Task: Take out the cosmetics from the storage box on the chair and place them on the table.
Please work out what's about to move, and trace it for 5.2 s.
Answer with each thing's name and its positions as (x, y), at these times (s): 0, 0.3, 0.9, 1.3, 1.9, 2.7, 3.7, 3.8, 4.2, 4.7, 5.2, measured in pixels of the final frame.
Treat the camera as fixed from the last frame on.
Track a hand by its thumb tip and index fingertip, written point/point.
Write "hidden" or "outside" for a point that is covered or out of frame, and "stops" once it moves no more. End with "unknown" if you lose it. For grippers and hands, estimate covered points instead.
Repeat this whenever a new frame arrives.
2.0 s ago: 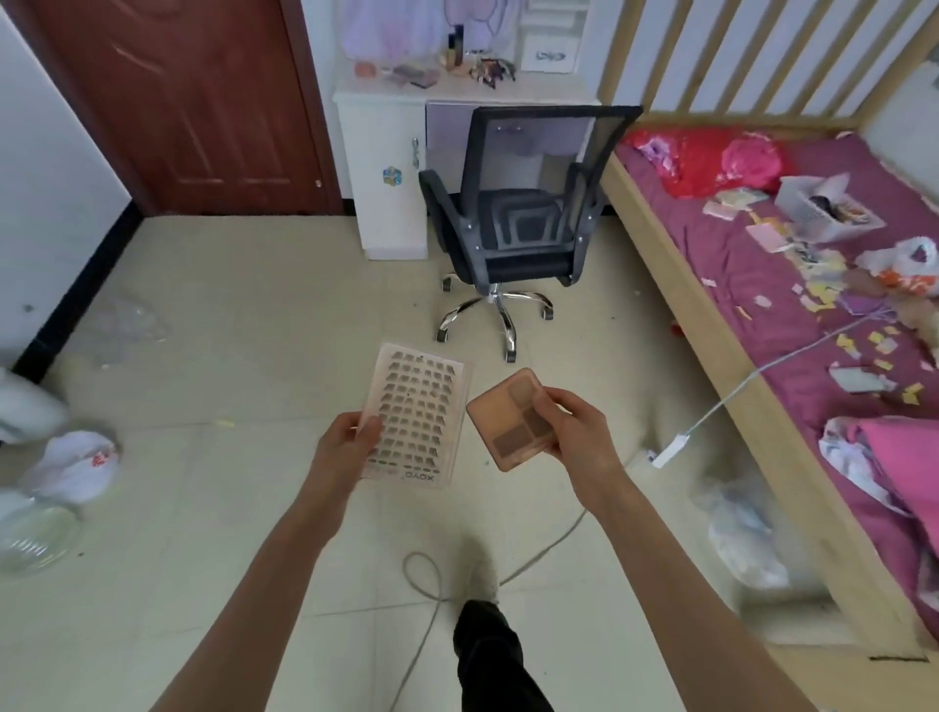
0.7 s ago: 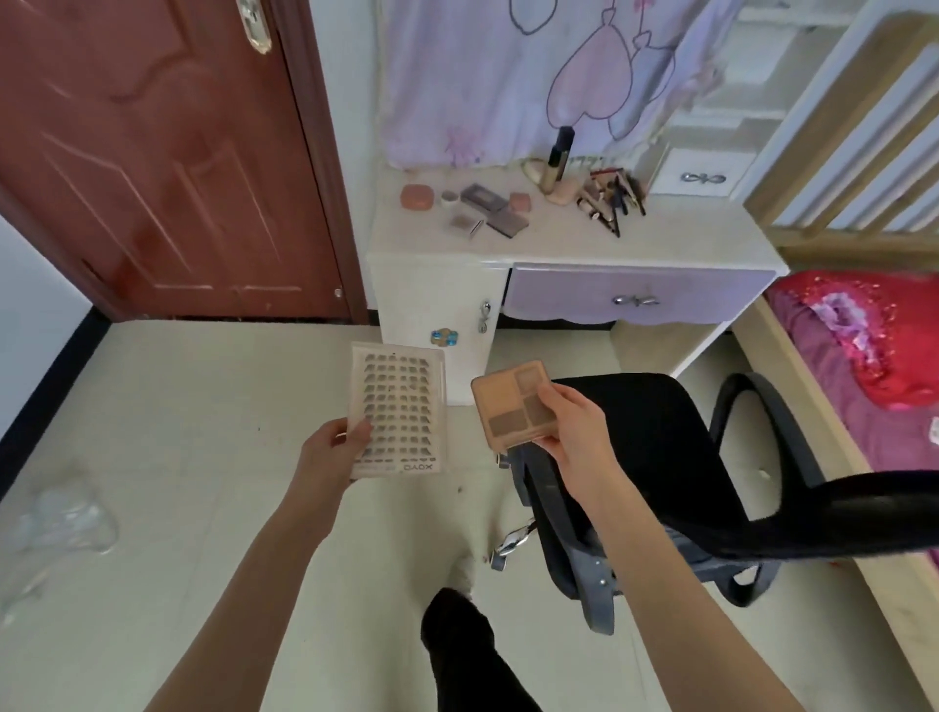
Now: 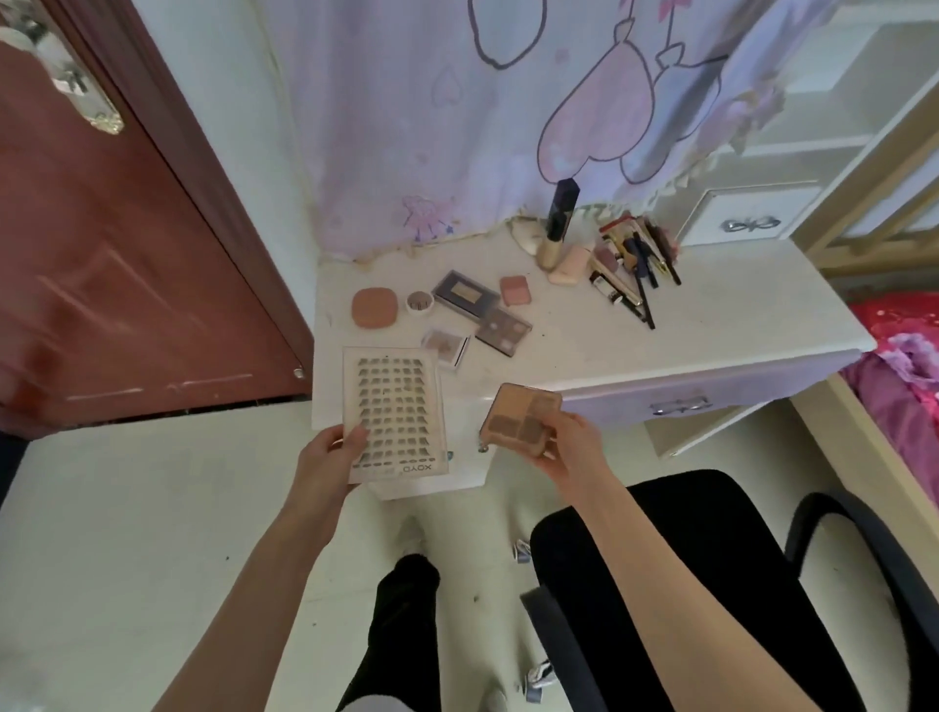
false eyelash tray: (395, 414) (399, 310) (483, 261) (661, 265) (744, 247) (742, 242) hidden hidden hidden hidden hidden
brown contour palette: (521, 418) (490, 378) (477, 368) (477, 368) (477, 368) (477, 368) hidden hidden hidden hidden hidden
left hand: (365, 423)/(369, 417) (374, 319)/(378, 319) (458, 276)/(464, 274) (609, 270)/(604, 273) (592, 359)/(601, 303) (600, 316)/(594, 296) outside outside unknown
right hand: (532, 413)/(531, 412) (501, 382)/(497, 378) (535, 290)/(521, 301) (675, 298)/(666, 296) (744, 284)/(746, 276) (689, 275)/(708, 275) outside outside unknown

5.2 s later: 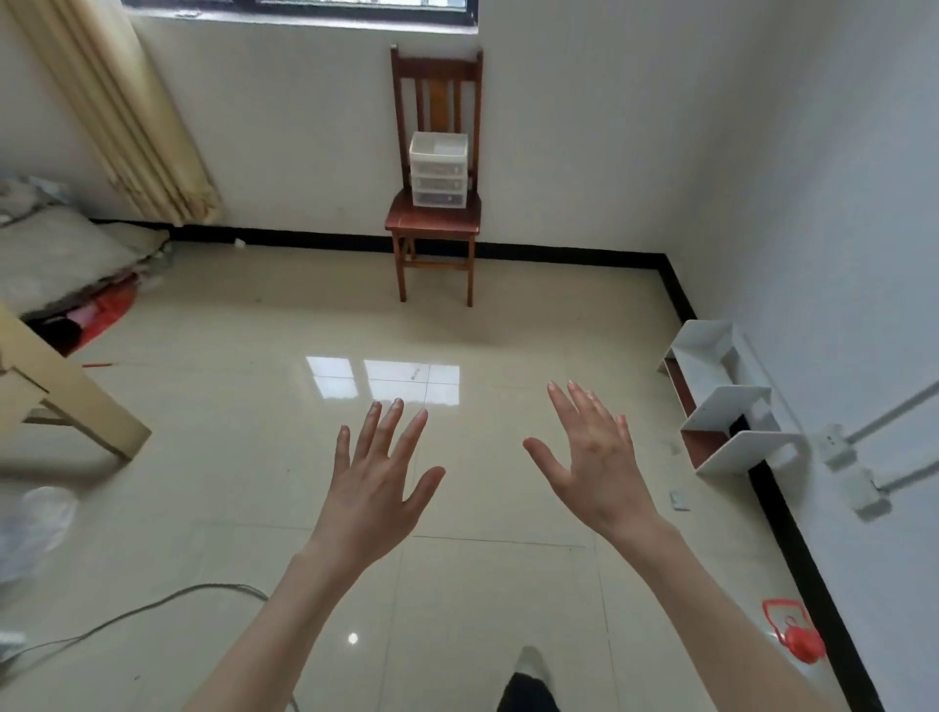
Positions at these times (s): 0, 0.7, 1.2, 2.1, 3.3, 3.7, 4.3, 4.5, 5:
left hand: (439, 460)/(420, 400) (446, 203)/(431, 192) (402, 130)/(394, 129) (429, 150)/(426, 158) (422, 189)/(434, 200) (421, 193)/(433, 200) (424, 174)/(429, 178) (438, 183)/(438, 185) (428, 195)/(433, 194)
right hand: (526, 429)/(549, 371) (485, 193)/(492, 167) (434, 127)/(441, 110) (443, 136)/(444, 128) (443, 159)/(444, 148) (442, 159)/(444, 149) (446, 159)/(443, 159) (445, 182)/(444, 182) (442, 190)/(446, 195)

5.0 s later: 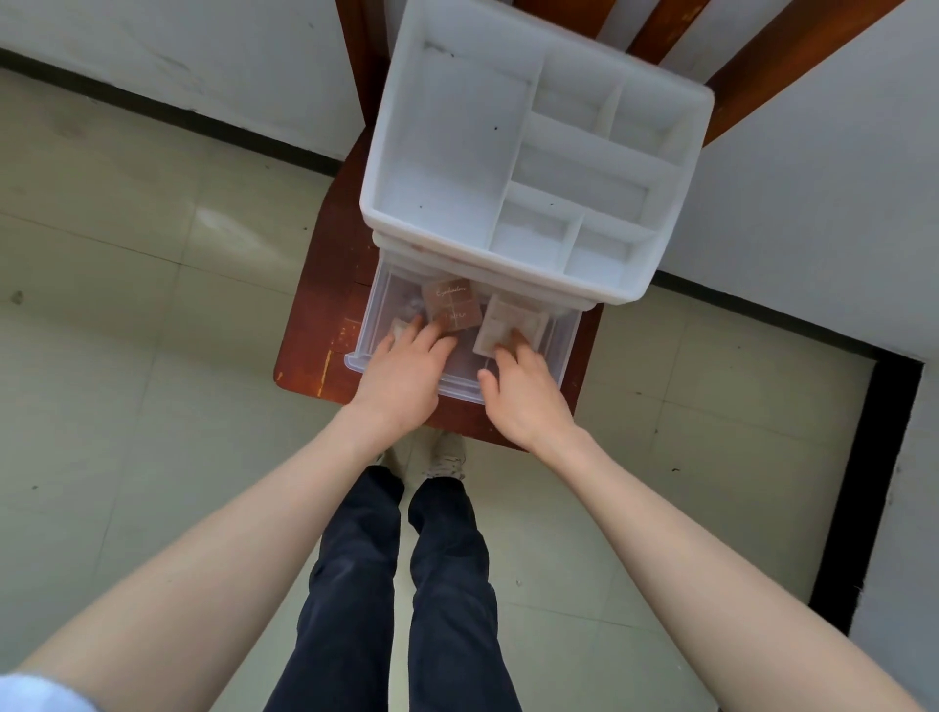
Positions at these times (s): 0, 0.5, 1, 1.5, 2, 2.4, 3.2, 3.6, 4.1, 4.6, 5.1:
clear plastic drawer: (459, 345) (459, 345) (459, 345) (459, 345) (459, 345) (459, 345) (486, 282) (448, 290) (448, 290) hidden hidden
small white square compact: (403, 327) hidden hidden hidden (344, 367) (352, 387) (411, 285) (342, 314) hidden hidden hidden
pink translucent square compact: (452, 304) (452, 304) (465, 298) (460, 339) (331, 424) (338, 438) (416, 286) (319, 360) hidden hidden hidden
clear pale eyeshadow palette: (511, 327) (500, 329) (488, 345) (488, 364) (482, 381) (501, 386) (530, 362) (490, 372) hidden hidden hidden
left hand: (429, 366)/(451, 328) (395, 351)/(427, 312) (441, 323)/(446, 292) (456, 334)/(453, 303) (353, 364)/(362, 359) (370, 382)/(381, 372) (418, 288)/(433, 279) (351, 318)/(366, 311) unknown
right hand: (485, 364)/(498, 341) (500, 363)/(523, 303) (507, 353)/(512, 327) (502, 356)/(508, 348) (518, 342)/(528, 342) (539, 324)/(556, 348) (556, 316)/(568, 340) (520, 301)/(518, 322) unknown

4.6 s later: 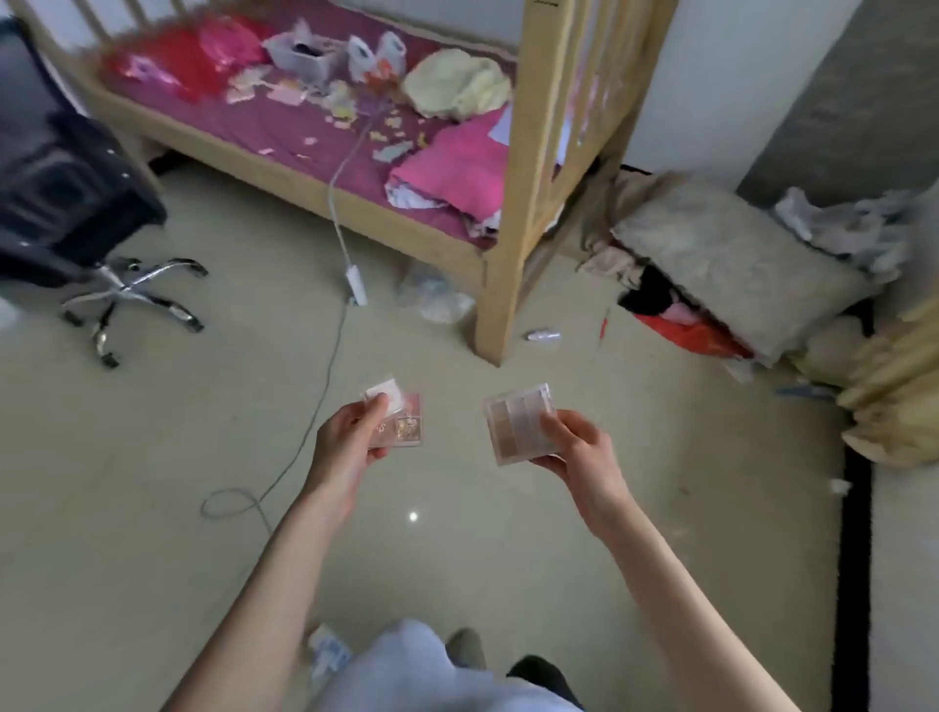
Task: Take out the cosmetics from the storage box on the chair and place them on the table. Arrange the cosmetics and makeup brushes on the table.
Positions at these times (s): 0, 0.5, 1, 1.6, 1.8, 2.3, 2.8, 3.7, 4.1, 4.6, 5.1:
small white square compact: (384, 396) (156, 339) outside outside outside outside outside outside outside stops
pink translucent square compact: (399, 421) (190, 354) (48, 309) outside outside outside outside outside outside outside outside
clear pale eyeshadow palette: (521, 424) (263, 274) (86, 218) outside outside outside outside outside outside outside outside
left hand: (375, 397)/(382, 405) (156, 334)/(169, 340) outside/(14, 296) outside outside outside outside outside outside outside outside
right hand: (530, 413)/(519, 423) (279, 262)/(274, 276) (98, 216)/(95, 228) outside outside outside outside outside outside outside outside

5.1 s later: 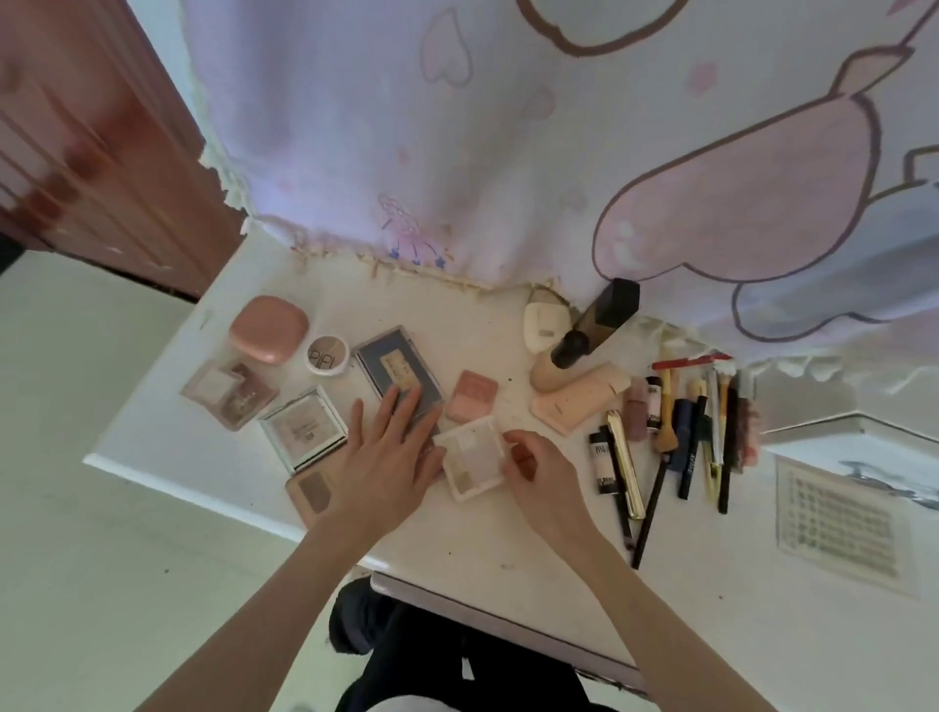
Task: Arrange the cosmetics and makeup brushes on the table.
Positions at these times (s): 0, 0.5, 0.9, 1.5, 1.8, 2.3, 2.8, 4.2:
gray mirrored powder compact: (398, 370) (398, 370) (389, 366) (403, 362) (408, 365) (424, 397) (456, 375) (500, 417)
left hand: (442, 440)/(427, 417) (449, 444)/(427, 406) (436, 403)/(441, 372) (424, 392)/(410, 345) (385, 368)/(385, 342) (441, 414)/(398, 357) (450, 380)/(448, 369) (468, 418)/(506, 411)
right hand: (504, 455)/(499, 432) (525, 446)/(514, 427) (524, 441)/(512, 428) (485, 476)/(482, 418) (488, 483)/(482, 418) (493, 464)/(488, 410) (473, 457)/(505, 389) (485, 416)/(522, 365)

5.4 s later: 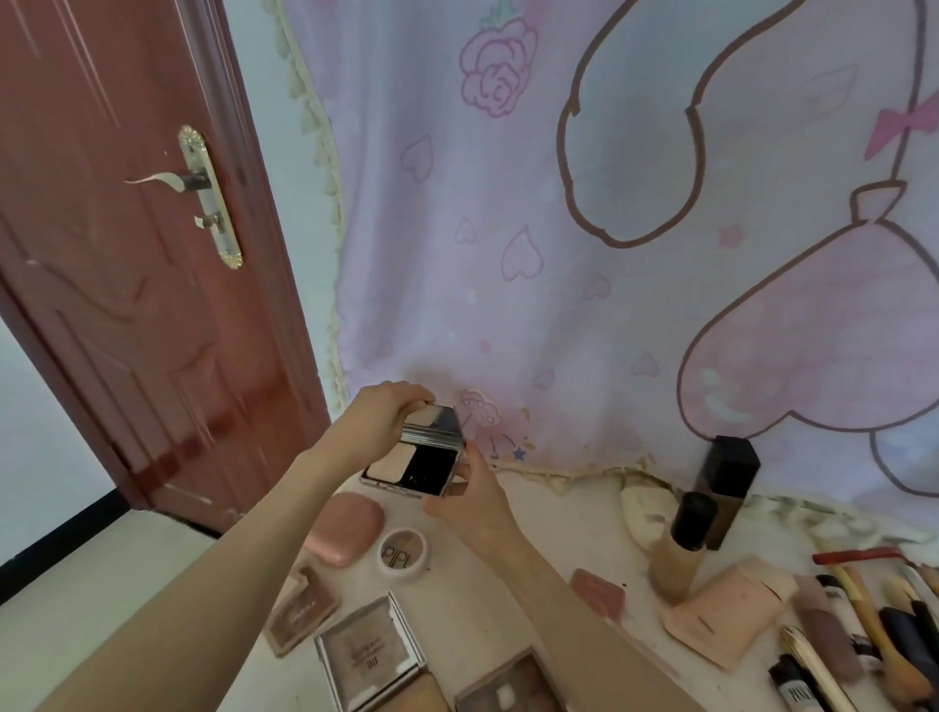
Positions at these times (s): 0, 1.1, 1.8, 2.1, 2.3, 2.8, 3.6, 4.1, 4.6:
clear pale eyeshadow palette: (618, 707) (618, 707) (618, 707) (618, 707) (613, 710) outside (653, 653) (669, 642) (692, 647)
gray mirrored powder compact: (417, 454) (403, 438) (392, 433) stops
left hand: (413, 397)/(428, 398) (387, 410)/(402, 391) (446, 493)/(457, 463) (548, 598)/(556, 579) (573, 642)/(573, 604) (624, 680)/(614, 641) (645, 596)/(603, 532) (659, 668)/(652, 536) (655, 657)/(666, 566)
right hand: (421, 499)/(439, 437) (405, 466)/(426, 433) (517, 503)/(502, 485) (575, 589)/(564, 570) (599, 599)/(583, 577) (641, 579)/(649, 606) (667, 580)/(601, 574) (695, 587)/(586, 568) (674, 598)/(614, 552)

